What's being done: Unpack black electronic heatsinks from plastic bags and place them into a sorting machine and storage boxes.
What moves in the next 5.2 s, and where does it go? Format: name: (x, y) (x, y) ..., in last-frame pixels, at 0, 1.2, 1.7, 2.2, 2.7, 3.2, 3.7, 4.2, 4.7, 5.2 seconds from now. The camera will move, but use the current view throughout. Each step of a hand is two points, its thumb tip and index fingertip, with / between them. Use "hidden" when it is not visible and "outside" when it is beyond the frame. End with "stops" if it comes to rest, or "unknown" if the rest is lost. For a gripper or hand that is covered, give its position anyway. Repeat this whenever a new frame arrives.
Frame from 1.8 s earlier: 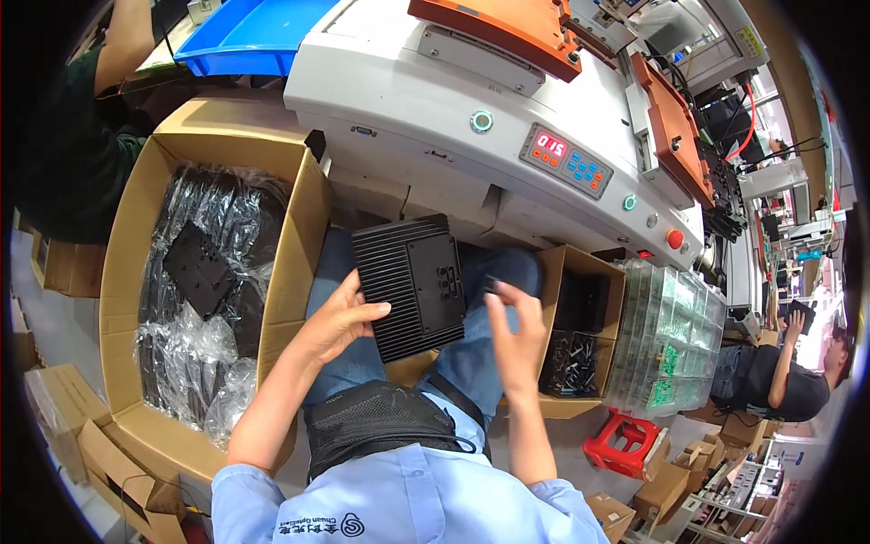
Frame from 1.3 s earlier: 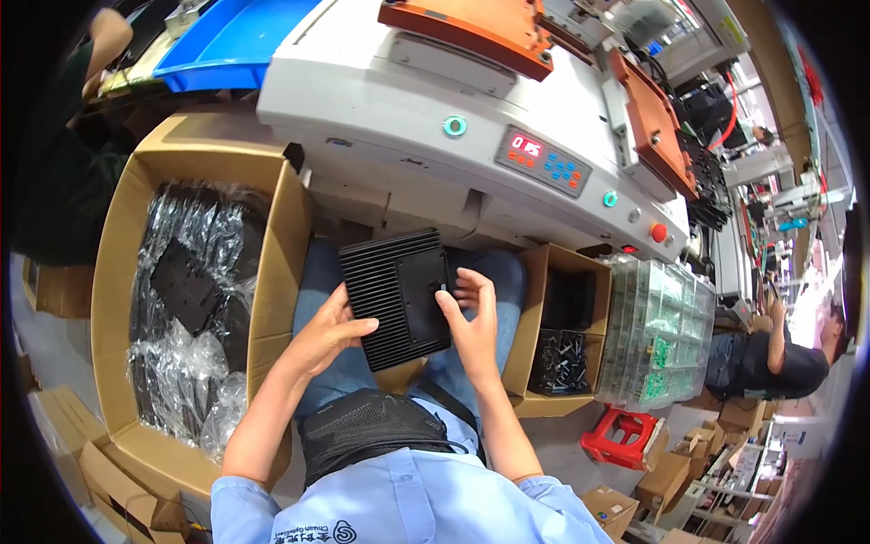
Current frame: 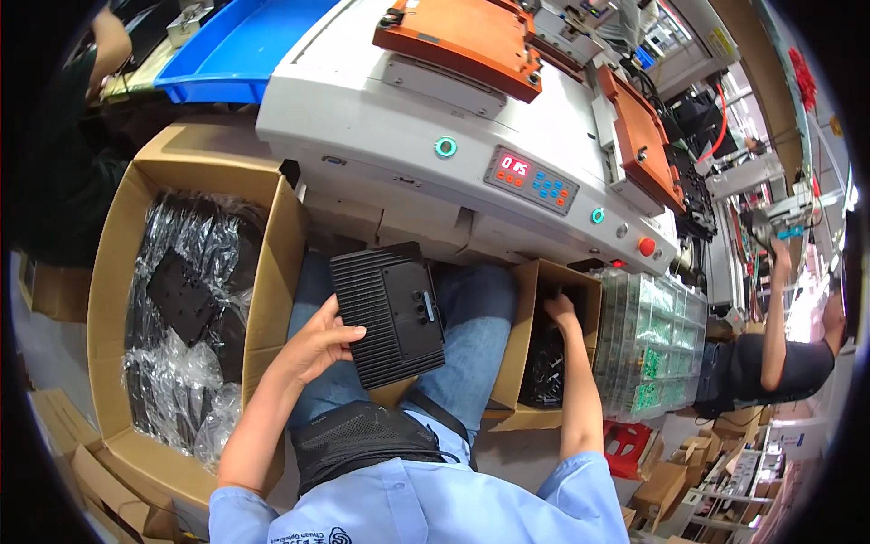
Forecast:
black finned heatsink panel: (387, 314) (384, 321) (405, 332) (730, 139) (653, 126) stops
left hand: (358, 331)/(358, 296) (363, 329)/(371, 295) (359, 325)/(384, 354) (338, 295)/(377, 336) (333, 292)/(371, 324) (331, 292)/(366, 318) (329, 297)/(361, 322) (335, 294)/(363, 317) (346, 284)/(373, 300) (179, 288)/(164, 283)
right hand: (533, 297)/(543, 297) (408, 339)/(427, 283) (468, 353)/(468, 326) (733, 155)/(727, 148) (656, 154)/(650, 155) (652, 119)/(663, 136) (675, 149)/(682, 168) (680, 201)/(679, 198) (597, 235)/(611, 214) (592, 243)/(599, 224)

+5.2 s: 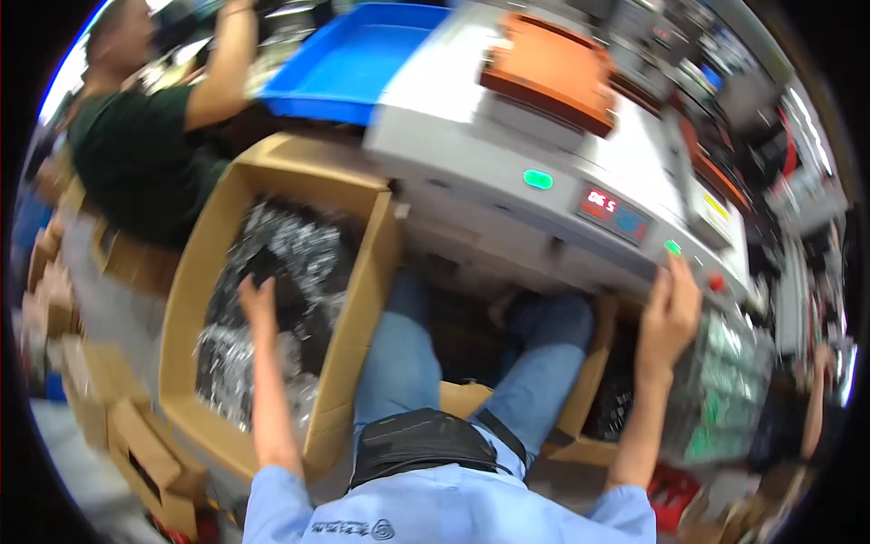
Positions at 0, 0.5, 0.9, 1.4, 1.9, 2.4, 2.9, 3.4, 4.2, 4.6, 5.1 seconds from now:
black finned heatsink panel: (270, 283) (251, 286) (222, 284) (432, 322) (434, 338) (430, 335) (430, 336) (439, 347) (448, 377) (461, 384) (485, 333)
small black and silver clip: hidden hidden hidden hidden hidden (619, 400) (621, 403) (587, 348) (448, 342) (484, 339) (522, 335)
left hand: (272, 279)/(258, 273) (238, 287)/(234, 291) (225, 278)/(241, 271) (449, 319)/(463, 350) (457, 343)/(469, 372) (446, 331)/(459, 370) (445, 331)/(460, 372) (467, 346)/(474, 385) (472, 364)/(483, 410) (471, 378)/(483, 418) (466, 341)/(469, 322)
right hand: (668, 276)/(675, 257) (664, 359)/(664, 354) (642, 348)/(648, 351) (605, 406)/(611, 407) (606, 411)/(612, 403) (597, 415)/(607, 406) (624, 411)/(625, 408) (596, 362)/(598, 350) (469, 344)/(459, 330) (478, 358)/(474, 341) (538, 333)/(537, 325)

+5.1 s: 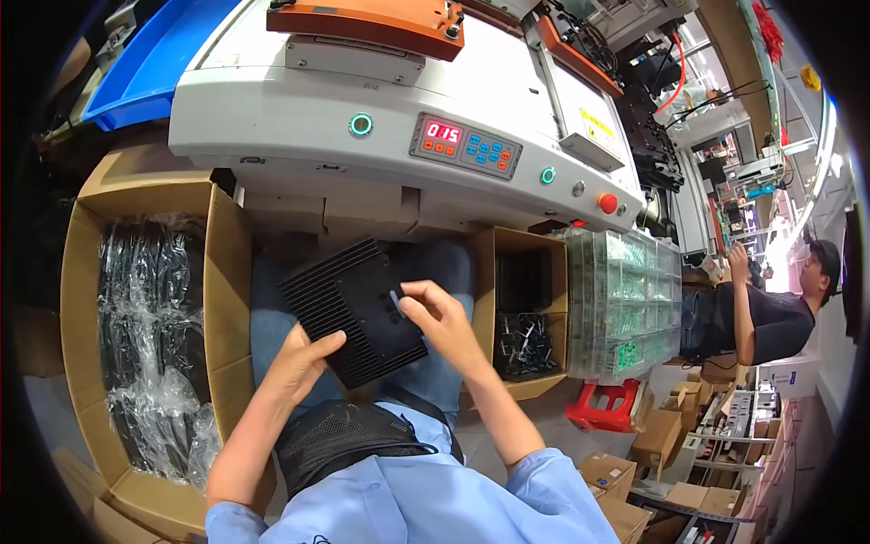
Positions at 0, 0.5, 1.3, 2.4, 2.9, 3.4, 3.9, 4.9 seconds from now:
black finned heatsink panel: (353, 313) (332, 305) (329, 304) (336, 308) (342, 325) (335, 323) (452, 15) outside
small black and silver clip: (396, 303) (365, 287) (361, 285) hidden hidden hidden hidden hidden
small black cover plate: hidden hidden (514, 278) (369, 279) (366, 300) hidden hidden hidden
left hand: (336, 329)/(336, 303) (312, 319)/(314, 301) (306, 319)/(311, 298) (332, 329)/(332, 297) (328, 326)/(335, 309) (285, 297)/(331, 358) (265, 291)/(308, 295) (286, 299)/(320, 294)
right hand: (411, 297)/(409, 287) (535, 275)/(536, 267) (502, 276)/(514, 276) (366, 310)/(381, 261) (372, 334)/(361, 303) (395, 359)/(394, 337) (602, 42)/(559, 37) outside/(490, 4)

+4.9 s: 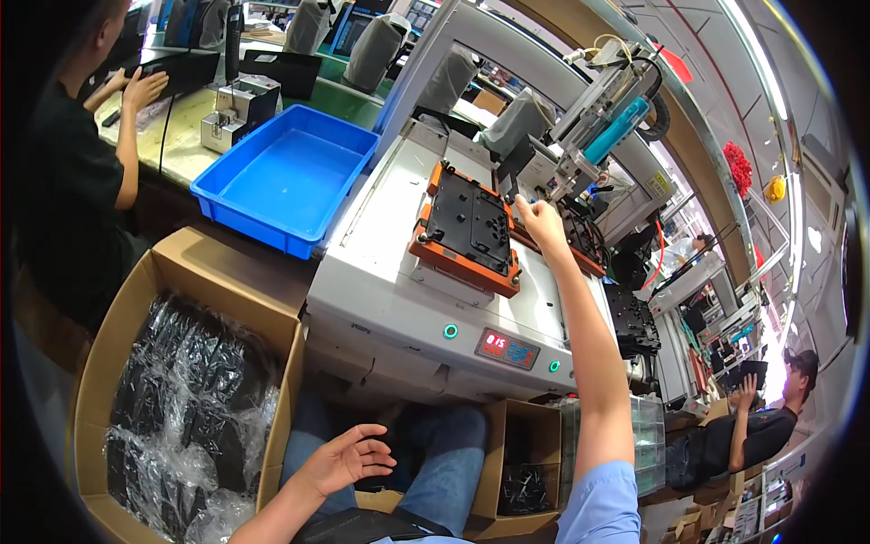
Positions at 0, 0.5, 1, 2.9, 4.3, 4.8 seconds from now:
black finned heatsink panel: (582, 234) (582, 234) (582, 234) (582, 234) (576, 286) (634, 291)
left hand: (352, 430)/(380, 432) (350, 433)/(377, 433) (349, 432)/(374, 432) (335, 424)/(352, 420) (211, 423)/(185, 401) (212, 425)/(187, 405)
right hand: (512, 199)/(524, 223) (499, 192)/(505, 205) (514, 268)/(513, 276) (613, 313)/(609, 322) (600, 295)/(599, 306) (651, 303)/(653, 298)

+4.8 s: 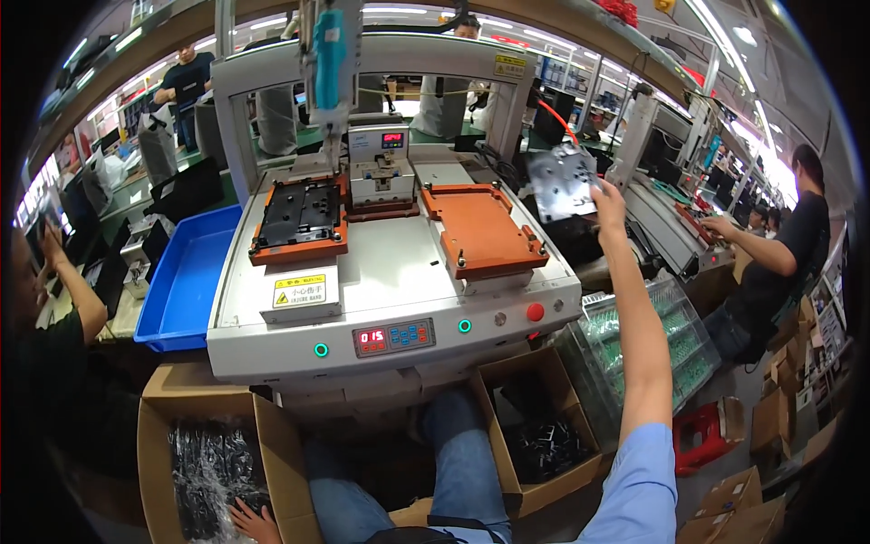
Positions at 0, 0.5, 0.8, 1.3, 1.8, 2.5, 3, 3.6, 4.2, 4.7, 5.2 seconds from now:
black finned heatsink panel: (563, 184) (561, 212) hidden hidden hidden hidden hidden hidden hidden hidden hidden
clear plastic bag: hidden hidden (245, 456) (245, 456) (245, 456) (245, 456) (245, 456) (253, 454) (214, 456) (216, 465) (234, 456)
stack of black heatsink panels: hidden hidden (246, 458) (246, 458) (246, 458) (246, 458) (246, 458) (254, 460) (208, 483) (213, 498) (229, 480)
left hand: (263, 507)/(236, 501) (283, 524)/(255, 503) (279, 524)/(257, 506) outside outside outside (256, 466)/(230, 461) (254, 459)/(227, 455) (199, 519)/(212, 501) (216, 526)/(223, 508) (255, 510)/(253, 495)
right hand: (586, 185)/(589, 178) (573, 194)/(576, 187) (543, 335)/(532, 319) (421, 484)/(418, 478) unknown

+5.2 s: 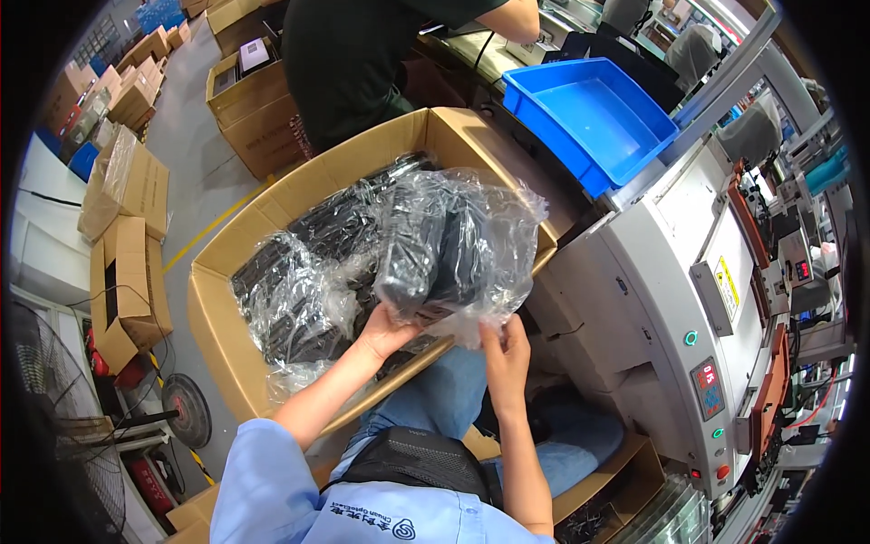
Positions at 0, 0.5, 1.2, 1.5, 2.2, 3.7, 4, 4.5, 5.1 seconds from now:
clear plastic bag: (465, 252) (488, 275) (511, 283) (560, 284) (549, 396) (463, 368) (498, 366) (436, 363) (436, 395)
stack of black heatsink panels: (432, 258) (424, 321) (483, 277) stops
clear plastic bag: (375, 290) (375, 290) (375, 290) (375, 290) (388, 308) (393, 292) (417, 280) (395, 270) (404, 300)
stack of black heatsink panels: (376, 293) (376, 293) (376, 293) (376, 293) (388, 305) (361, 303) (377, 295) (362, 290) (388, 335)
left hand: (402, 294)/(417, 282) (444, 314)/(444, 317) (495, 263)/(509, 260) (522, 252)/(544, 218) (408, 327)/(398, 285) (325, 286)/(344, 291) (334, 280)/(351, 283) (338, 312)/(310, 277) (359, 329)/(374, 329)
right hand: (485, 325)/(485, 319) (535, 306)/(529, 318) (504, 312)/(561, 262) (566, 290)/(569, 279) (589, 399)/(601, 367) (457, 359)/(467, 341) (511, 333)/(516, 322) (434, 320)/(445, 304) (394, 429)/(374, 406)

